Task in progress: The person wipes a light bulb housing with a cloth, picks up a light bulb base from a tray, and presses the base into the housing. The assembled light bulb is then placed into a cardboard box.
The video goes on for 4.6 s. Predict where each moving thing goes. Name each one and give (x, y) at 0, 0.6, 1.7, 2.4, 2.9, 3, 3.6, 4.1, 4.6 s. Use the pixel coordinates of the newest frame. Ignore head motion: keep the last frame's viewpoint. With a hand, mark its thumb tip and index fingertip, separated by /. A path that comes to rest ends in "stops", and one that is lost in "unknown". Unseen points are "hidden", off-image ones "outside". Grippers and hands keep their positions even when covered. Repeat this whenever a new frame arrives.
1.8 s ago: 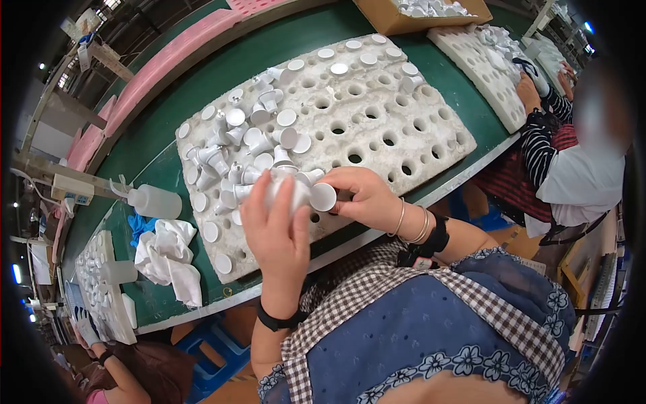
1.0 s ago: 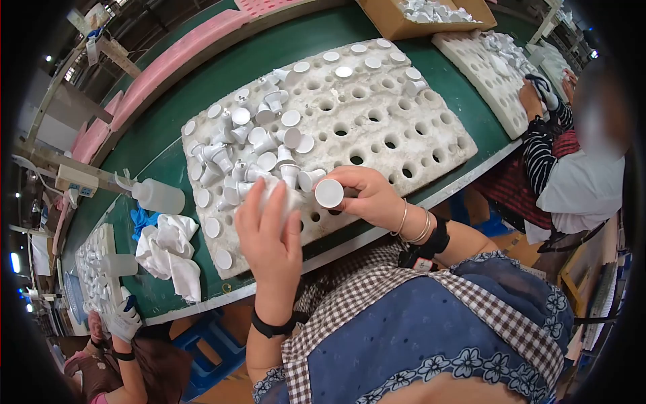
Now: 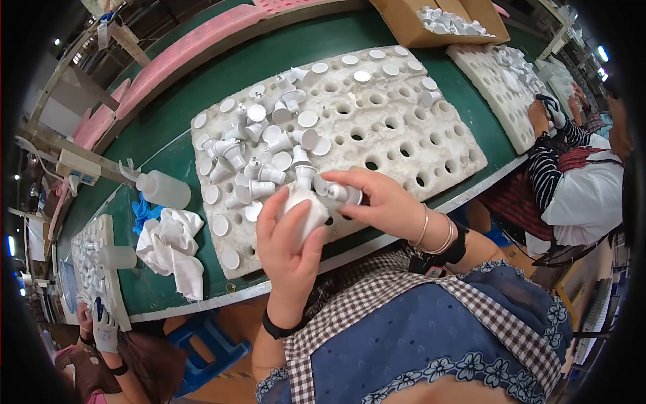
small white wiping pad: (306, 212) (287, 199) (316, 199) (173, 239) (154, 259) (151, 262) (136, 281) (164, 272) (194, 279)
large white cloth: (171, 247) (171, 247) (171, 247) (167, 235) (166, 261) (172, 272) (168, 271) (183, 268) (183, 268)
white light bulb: (344, 194) (339, 213) (334, 205) (325, 207) (245, 229) (231, 242) (253, 226) outside hidden
left hand: (319, 226)/(306, 204) (304, 219)/(299, 196) (331, 217)/(326, 194) (187, 239)/(167, 226) (179, 280)/(160, 264) (208, 284)/(182, 266) (141, 265)/(131, 268) (179, 263)/(157, 260) (215, 280)/(176, 262)
right hand: (342, 208)/(326, 176) (347, 198)/(319, 183) (337, 196)/(313, 187) (338, 207)/(310, 178) (247, 210)/(231, 214) (230, 231)/(221, 230) (249, 211)/(234, 219) outside (389, 119)/(383, 111)

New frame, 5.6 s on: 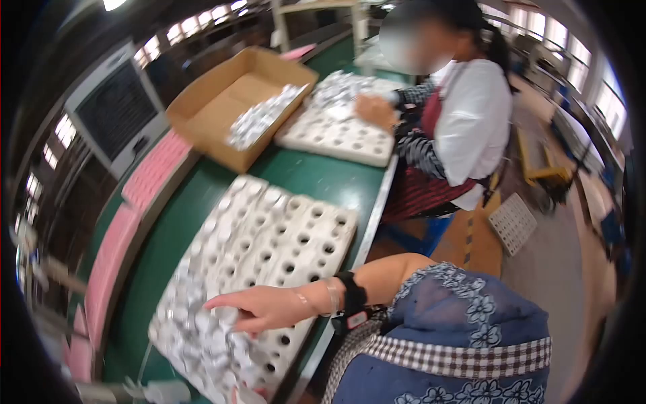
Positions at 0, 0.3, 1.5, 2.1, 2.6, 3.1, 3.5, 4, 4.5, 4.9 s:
small white wiping pad: (248, 396) (241, 387) (251, 371) (242, 377) (234, 370) (256, 374) (239, 372) (241, 369) (234, 369) (234, 373)
white light bulb: (226, 316) (256, 364) (270, 356) (265, 344) (265, 350) (272, 357) (258, 355) (262, 354) (266, 358) (269, 361)
left hand: (253, 399)/(238, 385) (256, 391)/(233, 382) (269, 374)/(249, 365) (255, 379)/(236, 370) (252, 367)/(237, 361) (267, 367)/(248, 358) (252, 368)/(234, 360) (257, 369)/(246, 361) (248, 368)/(237, 361) (246, 376)/(229, 368)
right hand: (242, 332)/(209, 309) (264, 370)/(244, 366) (274, 367)/(251, 357) (271, 357)/(252, 344) (268, 357)/(248, 346) (260, 348)/(243, 352) (272, 365)/(236, 344) (271, 362)/(240, 337) (263, 352)/(245, 350) (260, 351)/(244, 352)

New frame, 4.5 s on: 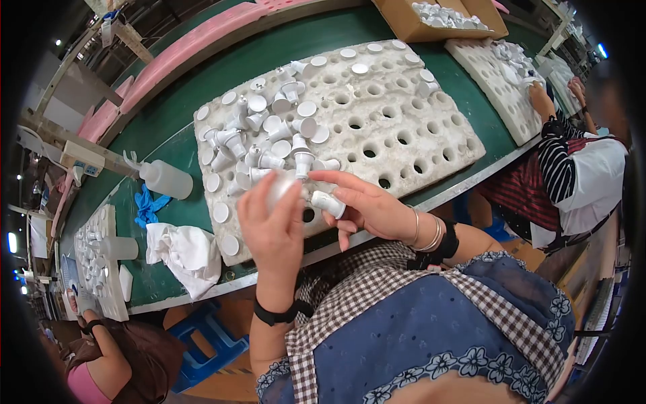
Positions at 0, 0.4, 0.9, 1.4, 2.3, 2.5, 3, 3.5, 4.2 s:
small white wiping pad: (283, 191) (279, 196) (281, 206) (202, 217) hidden hidden (143, 278) (260, 247) (296, 216)
large white cloth: (186, 256) (186, 256) (186, 256) (186, 256) (192, 254) (159, 249) (181, 246) stops
white light bulb: (328, 204) (330, 209) (315, 204) (321, 205) (260, 213) (246, 215) outside hidden hidden
white light bulb: (359, 69) (359, 69) (359, 69) (359, 69) (359, 69) (359, 69) (359, 69) (362, 67) (350, 128)
left hand: (299, 201)/(297, 184) (290, 209)/(279, 186) (300, 209)/(292, 195) (220, 220)/(202, 207) (213, 245)/(184, 237) (133, 251)/(119, 256) (147, 265)/(130, 260) (284, 245)/(255, 212) (305, 233)/(295, 200)
right hand: (338, 193)/(312, 179) (338, 190)/(309, 180) (319, 222)/(301, 178) (333, 191)/(303, 176) (233, 253)/(227, 258) (239, 205)/(224, 177) outside (370, 71)/(370, 60) (345, 145)/(332, 117)

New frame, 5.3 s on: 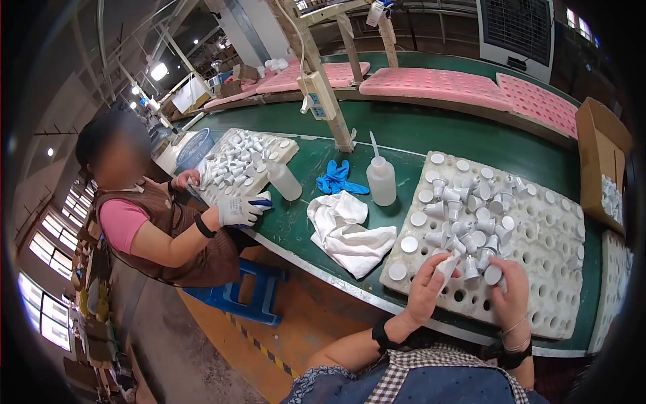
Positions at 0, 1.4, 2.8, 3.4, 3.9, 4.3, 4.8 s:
small white wiping pad: (446, 269) (483, 283) (485, 291) (481, 282) (469, 266) (467, 270) (478, 288)
white light bulb: (495, 276) (492, 297) (487, 302) (480, 300) stops
left hand: (440, 274)/(449, 255) (483, 303)/(493, 281) (482, 306)/(491, 287) (480, 294)/(487, 282) (471, 281)/(478, 269) (470, 285)/(475, 273) (474, 306)/(487, 291)
right hand: (495, 282)/(495, 262) (483, 304)/(485, 287) (476, 309)/(481, 296) (476, 305)/(480, 292) (480, 307)/(485, 290) (479, 303)/(482, 285) (475, 304)/(478, 285)

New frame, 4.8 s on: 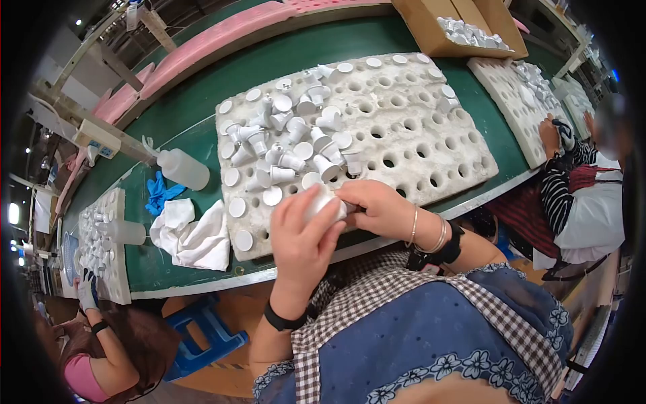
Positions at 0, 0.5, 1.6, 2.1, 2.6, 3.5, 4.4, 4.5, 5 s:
small white wiping pad: (323, 205) (303, 217) (336, 211) (316, 216) (335, 206) (182, 251) (182, 258) (182, 259) (182, 264)
large white cloth: (192, 235) (192, 235) (192, 235) (192, 235) (192, 235) (188, 238) (170, 232) (170, 226) (201, 219)
white light bulb: (345, 207) (352, 184) (357, 213) (345, 208) (355, 213) (313, 215) (274, 198) (281, 188) (393, 100)
left hand: (337, 223)/(334, 202) (317, 223)/(300, 200) (339, 222)/(335, 202) (332, 216)/(325, 197) (341, 217)/(336, 197) (190, 250)/(176, 243) (150, 239)/(141, 234) (157, 233)/(143, 231) (187, 257)/(170, 246)
right hand: (343, 217)/(329, 198) (349, 189)/(335, 178) (351, 192)/(331, 198) (347, 197)/(328, 194) (349, 200)/(327, 194) (324, 233)/(294, 181) (279, 180)/(258, 187) (285, 171)/(265, 182) (394, 85)/(390, 99)

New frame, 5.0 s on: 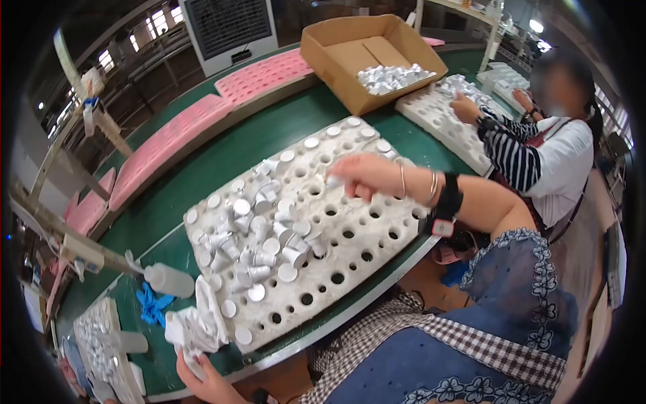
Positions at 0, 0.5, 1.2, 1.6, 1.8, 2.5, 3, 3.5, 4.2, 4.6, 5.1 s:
small white wiping pad: (194, 365) (214, 362) (195, 368) (200, 362) (201, 374) (304, 295) (271, 294) (273, 301) (282, 315) (288, 291) (266, 291)
white light bulb: (286, 209) (286, 209) (281, 212) (328, 192) (342, 242) (319, 288) (308, 295) (307, 292) (316, 274) (314, 284) (316, 279)
left hand: (197, 358)/(179, 351) (221, 353)/(199, 345) (186, 374)/(180, 363) (197, 359)/(186, 354) (208, 375)/(189, 372) (319, 304)/(310, 292) (284, 297)/(274, 287) (293, 307)/(276, 294) (292, 313)/(277, 299) (302, 297)/(294, 285) (284, 297)/(273, 285)
right hand: (331, 169)/(332, 180) (329, 172)/(325, 170) (288, 221)/(283, 203) (322, 195)/(310, 184) (334, 244)/(312, 233) (309, 303)/(298, 292) (312, 303)/(298, 293) (313, 302)/(297, 288) (315, 282)/(304, 275) (320, 297)/(302, 277) (323, 291)/(302, 262)

